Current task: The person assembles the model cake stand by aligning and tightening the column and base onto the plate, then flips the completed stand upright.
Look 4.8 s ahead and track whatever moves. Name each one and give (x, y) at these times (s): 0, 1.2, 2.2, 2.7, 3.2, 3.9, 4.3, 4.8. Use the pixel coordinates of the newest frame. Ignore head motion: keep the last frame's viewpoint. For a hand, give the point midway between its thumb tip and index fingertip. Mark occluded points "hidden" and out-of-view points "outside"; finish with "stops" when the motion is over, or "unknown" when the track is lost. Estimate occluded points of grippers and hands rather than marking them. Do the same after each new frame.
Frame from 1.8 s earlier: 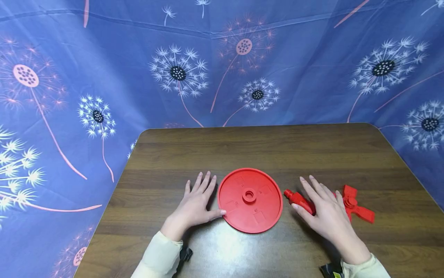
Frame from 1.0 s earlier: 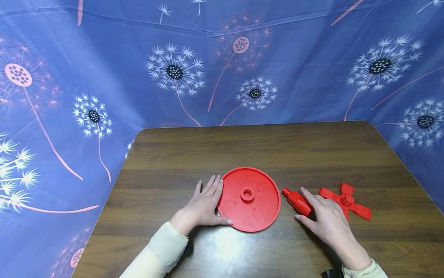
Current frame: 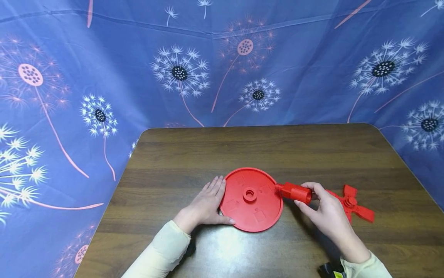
red threaded column: (295, 192) (257, 190) (251, 189) stops
right hand: (306, 197) (261, 187) (254, 185) (254, 189) (255, 190) (256, 183) (255, 189) (254, 191)

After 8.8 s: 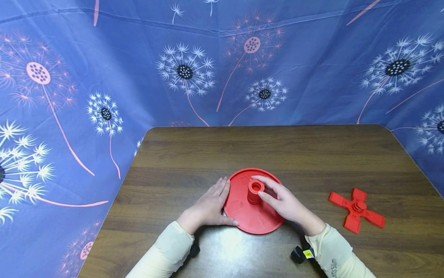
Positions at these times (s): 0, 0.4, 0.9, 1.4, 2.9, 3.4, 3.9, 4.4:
right hand: (260, 188) (259, 190) (260, 190) (260, 187) (260, 189) (262, 189) (324, 195) (376, 208)

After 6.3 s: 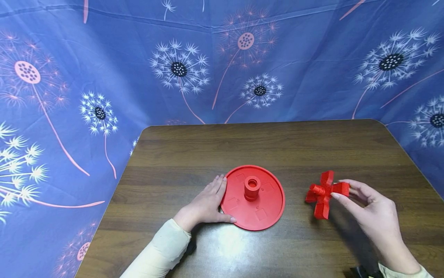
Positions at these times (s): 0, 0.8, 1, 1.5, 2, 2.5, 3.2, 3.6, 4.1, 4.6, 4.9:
red cross-shaped base: (325, 193) (273, 183) (266, 182) (258, 181) (252, 178) stops
right hand: (344, 190) (282, 174) (272, 172) (252, 175) (246, 183) (243, 192) (269, 171) (278, 171) (279, 188) (266, 201) (260, 204)

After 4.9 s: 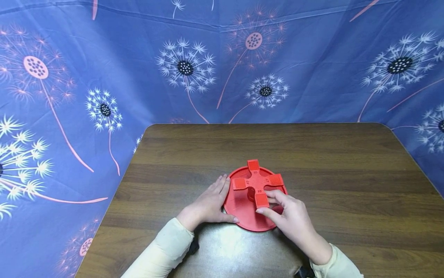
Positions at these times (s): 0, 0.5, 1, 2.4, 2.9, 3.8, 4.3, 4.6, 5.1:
right hand: (265, 206) (271, 201) (288, 181) (265, 206) (284, 194) (278, 200) (266, 206) (262, 206) (288, 192)

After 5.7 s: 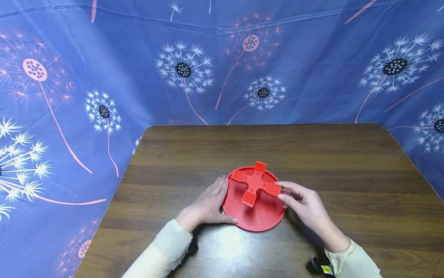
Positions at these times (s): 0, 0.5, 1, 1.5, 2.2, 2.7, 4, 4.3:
right hand: (282, 193) (269, 205) (262, 208) (280, 191) (283, 189) (283, 190) (285, 193) (287, 191)

